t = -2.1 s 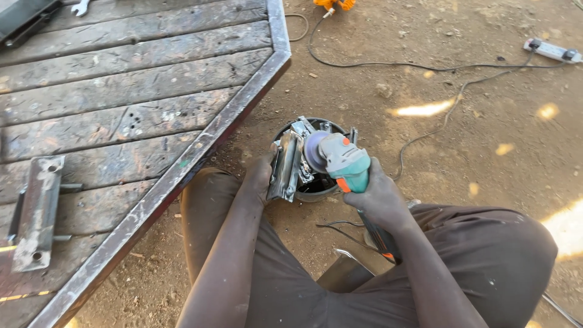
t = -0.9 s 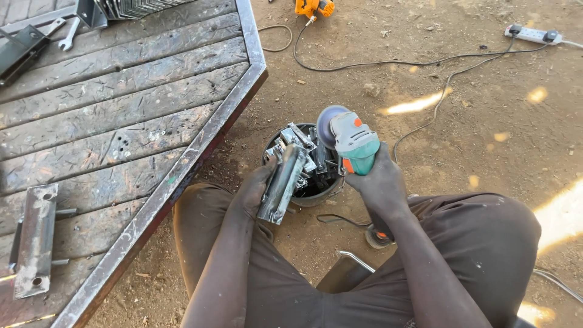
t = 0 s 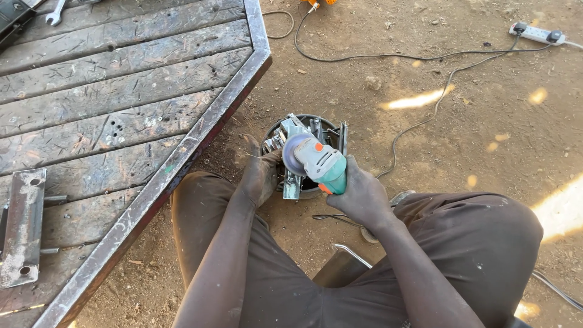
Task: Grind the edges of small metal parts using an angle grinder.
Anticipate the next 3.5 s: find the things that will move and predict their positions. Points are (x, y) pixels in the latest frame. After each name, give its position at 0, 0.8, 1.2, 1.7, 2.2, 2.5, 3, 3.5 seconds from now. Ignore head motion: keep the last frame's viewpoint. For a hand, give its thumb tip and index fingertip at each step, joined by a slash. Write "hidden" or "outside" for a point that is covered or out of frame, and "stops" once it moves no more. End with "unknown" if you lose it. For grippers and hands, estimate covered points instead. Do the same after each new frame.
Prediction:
teal angle grinder: (328, 173) (403, 162) (410, 155) (424, 152) (412, 148) (404, 150) (381, 166) (391, 173)
narrow welded metal hinge: (292, 171) (272, 158) (286, 168) (337, 135) (327, 136) (325, 150) stops
metal bracket with two holes and bolts: (24, 227) (24, 227) (24, 227) (24, 227) (24, 227) (24, 227) (41, 218) (151, 230)
left hand: (247, 138)/(297, 145) (257, 146)/(270, 148) (309, 163)/(279, 163) (356, 150)/(335, 127) (347, 160)/(336, 140) (245, 161)/(229, 142) (71, 204)/(23, 214) (180, 203)/(156, 178)
right hand: (332, 199)/(344, 171) (390, 153)/(411, 141) (397, 145)/(416, 138) (410, 141)/(426, 137) (397, 139)/(413, 132) (395, 139)/(401, 138) (373, 158)/(382, 154) (381, 160)/(385, 158)

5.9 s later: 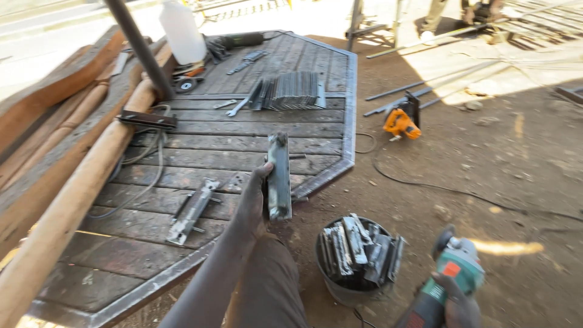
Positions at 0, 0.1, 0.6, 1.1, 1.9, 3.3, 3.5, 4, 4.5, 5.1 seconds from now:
teal angle grinder: (446, 282) (445, 289) (419, 286) (384, 257) (378, 259) (383, 259) (389, 259) (392, 262) (389, 261) (378, 263)
welded metal hinge with bolts: (279, 177) (298, 197) (331, 253) (332, 252) (333, 250) (335, 273) (334, 268) (335, 259) (336, 252) (334, 249)
left hand: (269, 164)/(284, 170) (287, 182)/(302, 187) (339, 249)/(333, 246) (336, 243)/(327, 247) (318, 223)/(325, 236) (327, 235)/(332, 255) (323, 240)/(330, 259) (323, 230)/(335, 255) (329, 233)/(334, 247) (327, 232)/(329, 247)
right hand: (433, 275)/(440, 278) (434, 276)/(440, 279) (407, 277)/(419, 267) (370, 269)/(393, 262) (368, 277)/(388, 268) (376, 280)/(398, 267) (381, 280)/(402, 267) (382, 280)/(405, 271) (379, 282)/(400, 271) (372, 288)/(390, 273)

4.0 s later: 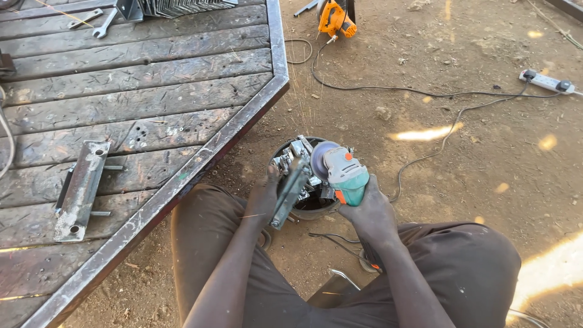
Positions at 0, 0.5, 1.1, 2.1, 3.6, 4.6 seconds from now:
teal angle grinder: (349, 184) (346, 183) (334, 188) (324, 188) (323, 190) (346, 178)
welded metal hinge with bolts: (290, 193) (290, 186) (286, 185) (288, 194) (282, 190) (281, 182)
left hand: (271, 168)/(289, 188) (277, 170)/(286, 181) (275, 170)/(281, 183) (276, 172)/(283, 187) (266, 169)/(277, 182) (256, 163)/(288, 176)
right hand: (341, 206)/(362, 189) (338, 206)/(357, 190) (332, 215)/(347, 194) (330, 215)/(343, 185) (328, 219)/(339, 192) (340, 204)/(357, 186)

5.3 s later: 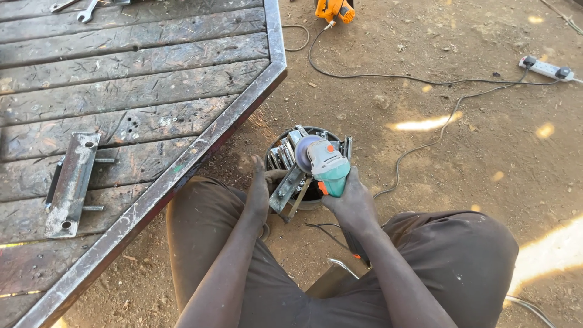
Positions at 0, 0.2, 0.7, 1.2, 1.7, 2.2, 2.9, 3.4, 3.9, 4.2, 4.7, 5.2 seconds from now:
teal angle grinder: (332, 175) (332, 174) (328, 177) (321, 187) (323, 186) (314, 193) (372, 178) (370, 176) (347, 174) (335, 177) (316, 189) (311, 194)
welded metal hinge with bolts: (289, 187) (291, 186) (289, 188) (282, 190) (281, 190) (276, 193) (289, 163) (270, 168) (265, 168) (268, 171) (254, 166) (250, 166)
left hand: (253, 158)/(297, 174) (253, 158)/(297, 175) (246, 160)/(290, 174) (243, 160)/(284, 174) (243, 160)/(283, 173) (243, 161)/(248, 161) (278, 170)/(279, 163) (243, 162)/(258, 157) (275, 157)/(240, 159) (268, 151)/(245, 157) (248, 145)/(235, 161) (241, 147)/(230, 165)
right hand: (325, 200)/(343, 180) (325, 200)/(343, 178) (324, 206)/(339, 181) (324, 214)/(336, 189) (322, 213)/(335, 189) (319, 222)/(330, 191) (356, 183)/(376, 166) (355, 183)/(373, 166) (335, 198)/(356, 178) (325, 202)/(345, 182) (322, 219)/(335, 192) (320, 221)/(328, 192)

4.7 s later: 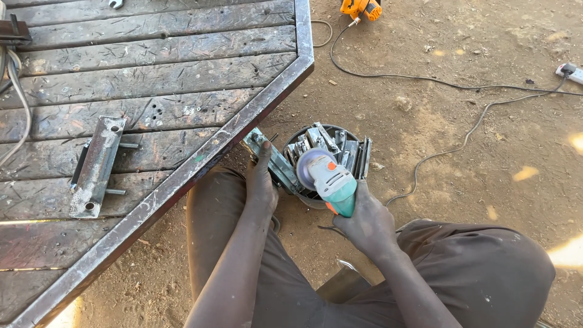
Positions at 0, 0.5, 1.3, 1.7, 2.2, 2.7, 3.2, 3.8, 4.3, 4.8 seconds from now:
teal angle grinder: (335, 190) (330, 194) (330, 193) (330, 193) (331, 193) (340, 188) (346, 188) (339, 207) (337, 205) (348, 189)
welded metal hinge with bolts: (272, 161) (268, 161) (268, 160) (269, 161) (269, 162) (269, 162) (271, 159) (275, 149) (275, 150) (273, 156)
left hand: (269, 140)/(253, 155) (262, 141)/(248, 158) (263, 140)/(249, 155) (263, 148)/(257, 158) (266, 143)/(250, 160) (261, 145)/(253, 158) (246, 148)/(250, 151) (248, 140)/(265, 130) (247, 140)/(263, 131) (242, 143)/(259, 138)
right hand: (340, 220)/(354, 194) (337, 223)/(347, 193) (339, 223)/(348, 194) (338, 224)/(347, 195) (341, 224)/(348, 195) (346, 219)/(357, 193) (341, 216)/(356, 191) (334, 226)/(331, 195) (334, 227)/(331, 195) (343, 218)/(356, 193)

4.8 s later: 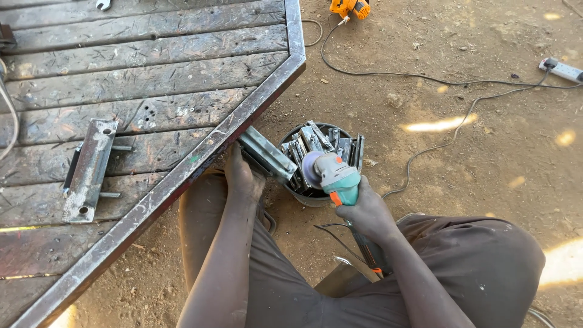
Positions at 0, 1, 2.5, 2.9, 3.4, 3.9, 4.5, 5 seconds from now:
teal angle grinder: (342, 185) (329, 189) (355, 171) (356, 171) (381, 182) (383, 188) (394, 187) (346, 195)
welded metal hinge with bolts: (267, 154) (283, 175) (293, 189) (294, 190) (223, 240) (219, 246) (259, 199) (290, 169)
left hand: (236, 142)/(253, 137) (262, 150)/(268, 153) (287, 157)/(305, 170) (287, 155)/(304, 174) (222, 219)/(200, 217) (199, 264)/(232, 227) (225, 165)/(257, 169) (275, 145)/(287, 150)
right hand: (338, 214)/(350, 189) (334, 219)/(344, 177) (350, 197)/(370, 173) (355, 200)/(371, 174) (367, 194)/(387, 175) (368, 193)/(385, 173) (376, 195)/(396, 176) (340, 226)/(348, 190)

